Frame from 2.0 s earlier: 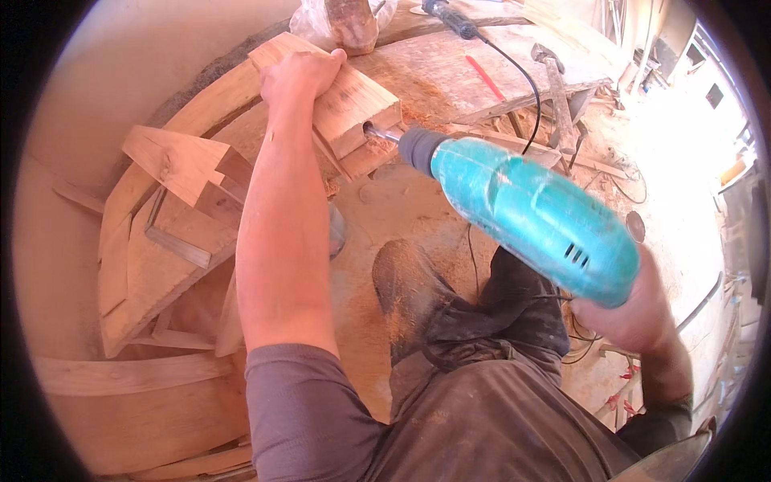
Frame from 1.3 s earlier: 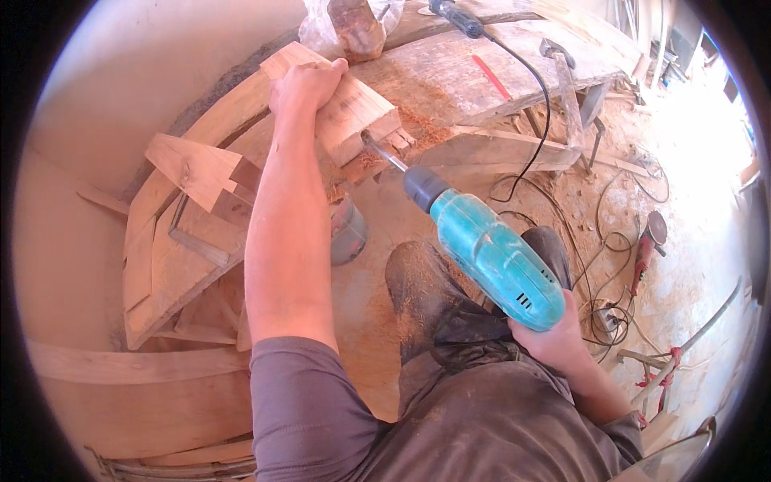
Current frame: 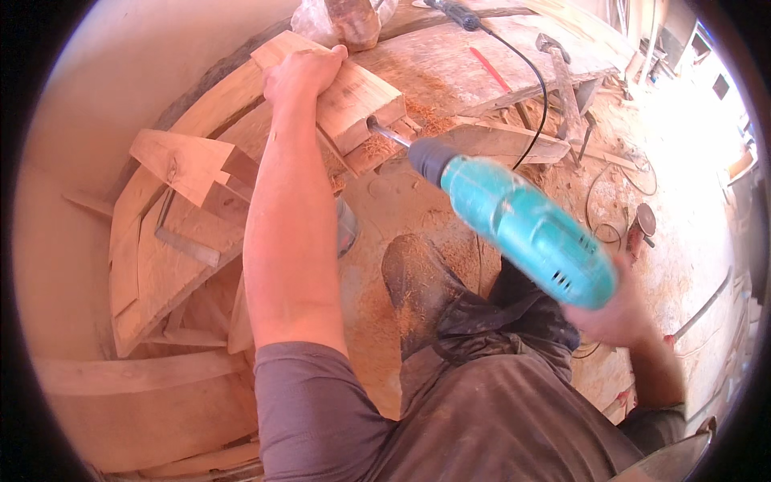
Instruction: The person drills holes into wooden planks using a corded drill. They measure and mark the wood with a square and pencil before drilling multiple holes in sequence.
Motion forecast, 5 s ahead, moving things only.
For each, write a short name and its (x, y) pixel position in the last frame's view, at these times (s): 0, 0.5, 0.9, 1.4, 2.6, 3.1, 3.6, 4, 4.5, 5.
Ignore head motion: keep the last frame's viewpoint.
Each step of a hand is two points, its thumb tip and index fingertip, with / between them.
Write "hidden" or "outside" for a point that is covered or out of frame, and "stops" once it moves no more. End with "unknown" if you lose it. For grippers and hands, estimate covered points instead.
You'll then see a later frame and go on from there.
teal corded drill: (520, 227) (463, 266) (452, 272) (440, 280) (509, 92) (445, 39) (457, 47) stops
wooden plank with drilled hole: (337, 92) (335, 91) (335, 88) (336, 88) (325, 94) (329, 94) (320, 87) (322, 87) (324, 86) (333, 75)
left hand: (342, 49)/(318, 62) (338, 53)/(308, 65) (336, 54)/(312, 63) (340, 52)/(307, 67) (305, 62)/(296, 67) (299, 68)/(289, 66) (295, 89)/(275, 85) (330, 105)/(307, 99) (338, 103)/(324, 92) (279, 86)/(309, 78)
right hand: (566, 300)/(567, 260) (470, 328)/(474, 325) (461, 332)/(466, 329) (443, 346)/(451, 321) (502, 149)/(494, 127) (438, 49)/(430, 51) (464, 88)/(462, 79) (400, 147)/(389, 155) (388, 135)/(377, 145) (396, 103)/(373, 136)

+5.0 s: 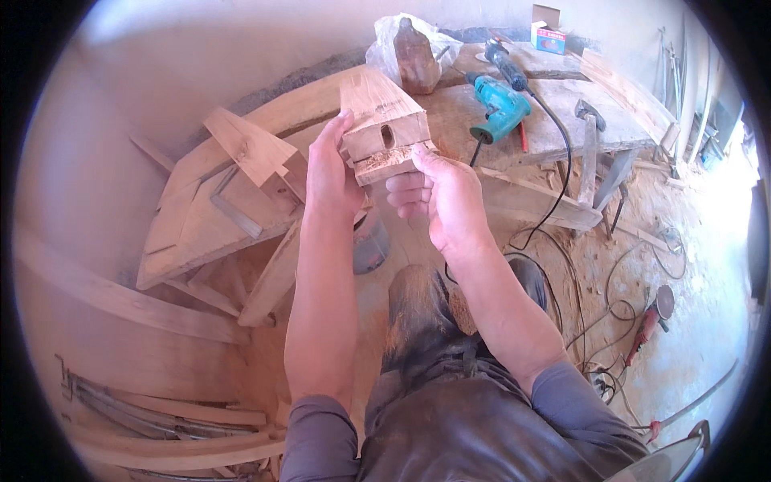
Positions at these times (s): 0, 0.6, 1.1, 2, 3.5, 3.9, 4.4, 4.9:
wooden plank with drilled hole: (381, 114) (371, 95) (384, 134) (392, 175) (408, 194) (413, 187) (372, 150) (323, 129)
left hand: (341, 114)/(366, 112) (327, 77)/(346, 86) (359, 152)/(373, 149) (411, 224)/(393, 203) (396, 264)/(402, 229) (401, 257)/(399, 230) (364, 223)/(367, 206) (369, 201)/(353, 167)
right hand: (420, 146)/(400, 168) (413, 105)/(391, 118) (431, 182)/(409, 199) (446, 262)/(431, 259) (460, 301)/(442, 295) (475, 295)/(453, 294) (429, 205)/(417, 210) (411, 273)/(406, 277)

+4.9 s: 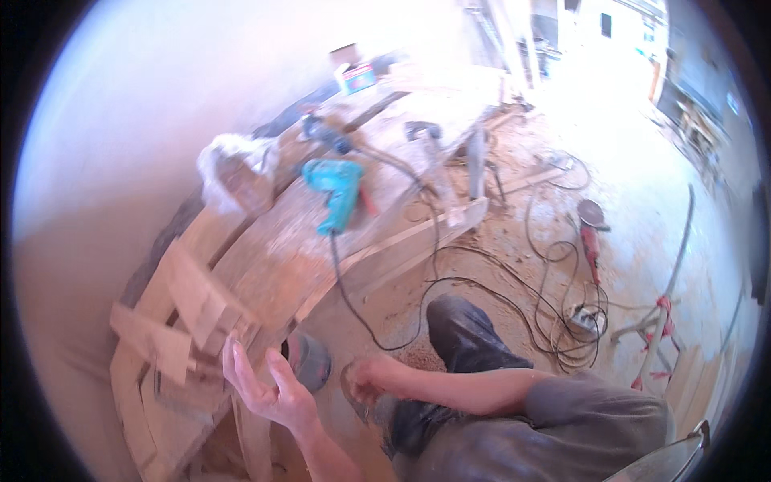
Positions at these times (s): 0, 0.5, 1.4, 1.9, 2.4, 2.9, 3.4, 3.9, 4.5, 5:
thick wooden plank with tenons: (452, 84) (452, 84) (456, 83) (504, 122) (523, 163) (342, 282) (319, 337) (322, 331) (318, 324) (296, 316)
left hand: (272, 356)/(241, 338) (299, 283)/(283, 273) (314, 275)/(290, 277) (503, 173)/(455, 155) (518, 163)/(516, 162) (343, 304)/(346, 273) (277, 360)/(295, 325) (274, 354)/(289, 318) (278, 331)/(286, 306) (281, 381)/(290, 351)
right hand: (354, 377)/(352, 383) (504, 195)/(502, 192) (488, 108)/(511, 97) (518, 168)/(544, 155) (537, 256)/(574, 232) (491, 377)/(474, 313) (418, 425)/(397, 356) (423, 423)/(391, 348) (421, 397)/(372, 347) (386, 400)/(358, 333)

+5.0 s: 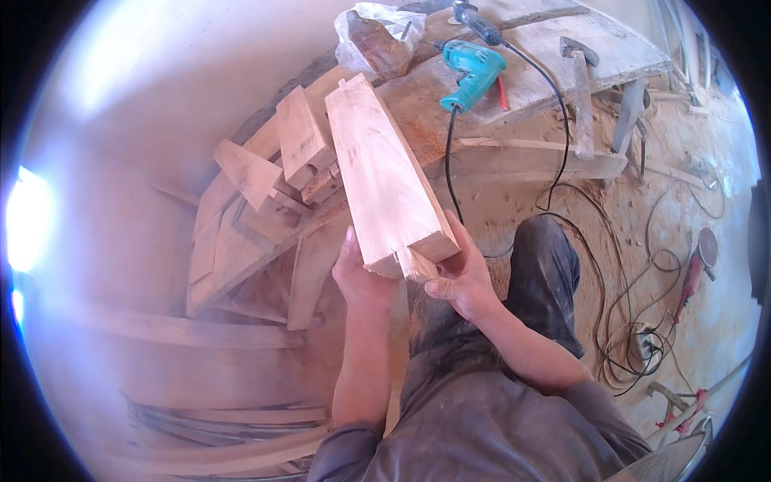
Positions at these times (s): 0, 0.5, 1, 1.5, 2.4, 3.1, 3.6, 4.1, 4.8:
thick wooden plank with tenons: (385, 175) (371, 157) (348, 146) (367, 150) (363, 138) stops
red carpenter pencil: (502, 93) (502, 93) (502, 93) (502, 93) (514, 90) (531, 141) (516, 266) (478, 259) (437, 171)
metal try square: (249, 234) (249, 234) (249, 234) (249, 234) (249, 234) (241, 243) (247, 254) (276, 285) (314, 266)
left hand: (344, 231)/(367, 207) (370, 200)/(366, 172) (306, 190)/(335, 164) (347, 235)/(376, 195) (280, 254)/(281, 248) (244, 250)/(236, 252) (250, 261)/(252, 263) (275, 273)/(273, 258) (343, 253)/(335, 236)
right hand: (428, 289)/(440, 216) (413, 241)/(434, 175) (377, 209)/(403, 137) (422, 227)/(413, 158) (514, 94)/(522, 80) (544, 174)/(548, 160) (518, 295)/(521, 290) (462, 302)/(468, 294) (421, 214)/(419, 221)

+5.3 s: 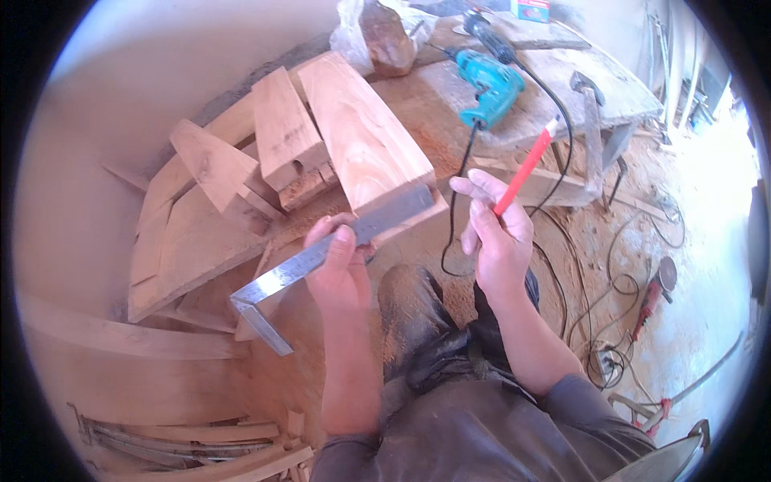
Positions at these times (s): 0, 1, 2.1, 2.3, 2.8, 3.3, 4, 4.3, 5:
red carpenter pencil: (524, 171) (525, 174) (523, 250) (550, 241) (540, 235) (532, 254) (511, 227) (497, 227) (521, 220)
metal try square: (316, 257) (329, 246) stops
left hand: (340, 232)/(327, 212) (347, 225)/(322, 209) (351, 221)/(323, 203) (349, 221)/(323, 204) (346, 218)/(326, 205) (341, 211)/(327, 200) (338, 212)/(320, 203) (338, 215)/(322, 203) (338, 219)/(321, 207)
right hand: (477, 200)/(472, 175) (486, 210)/(468, 193) (553, 284)/(512, 205) (560, 277)/(528, 204) (562, 241)/(527, 211) (518, 245)/(514, 235) (474, 213)/(477, 205) (464, 211)/(465, 206) (500, 204)/(495, 191)

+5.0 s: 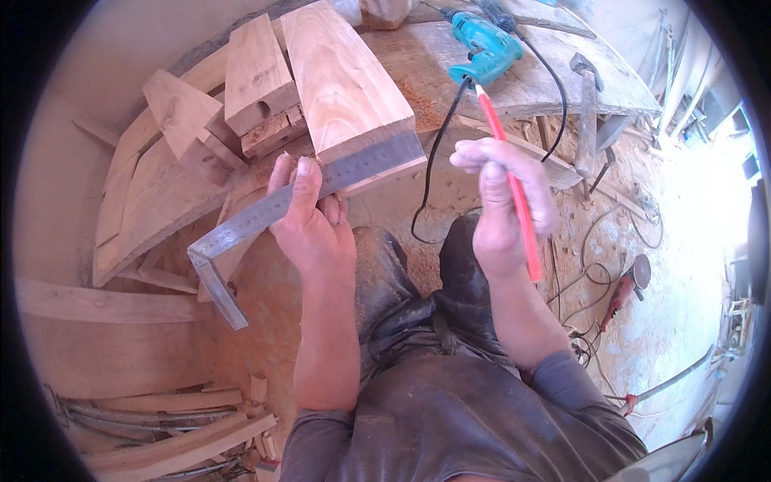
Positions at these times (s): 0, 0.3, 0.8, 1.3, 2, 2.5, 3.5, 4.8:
red carpenter pencil: (513, 181) (471, 212) (449, 250) (444, 248) (445, 246) (440, 252) (415, 229) (412, 226)
metal try square: (284, 198) (285, 240) (284, 296) (281, 290) (272, 283) (246, 216) (262, 203) (261, 204)
left hand: (302, 167)/(286, 156) (295, 210)/(282, 194) (342, 261)/(330, 240) (342, 259)/(330, 242) (335, 246)/(321, 230) (303, 167)/(297, 156) (307, 178)/(265, 165) (304, 184)/(267, 168)
right hand: (487, 163)/(483, 147) (430, 206)/(445, 190) (403, 246)/(426, 240) (398, 246)/(419, 239) (403, 244)/(418, 241) (411, 264)/(408, 224) (396, 223)/(394, 190) (395, 214)/(389, 184)

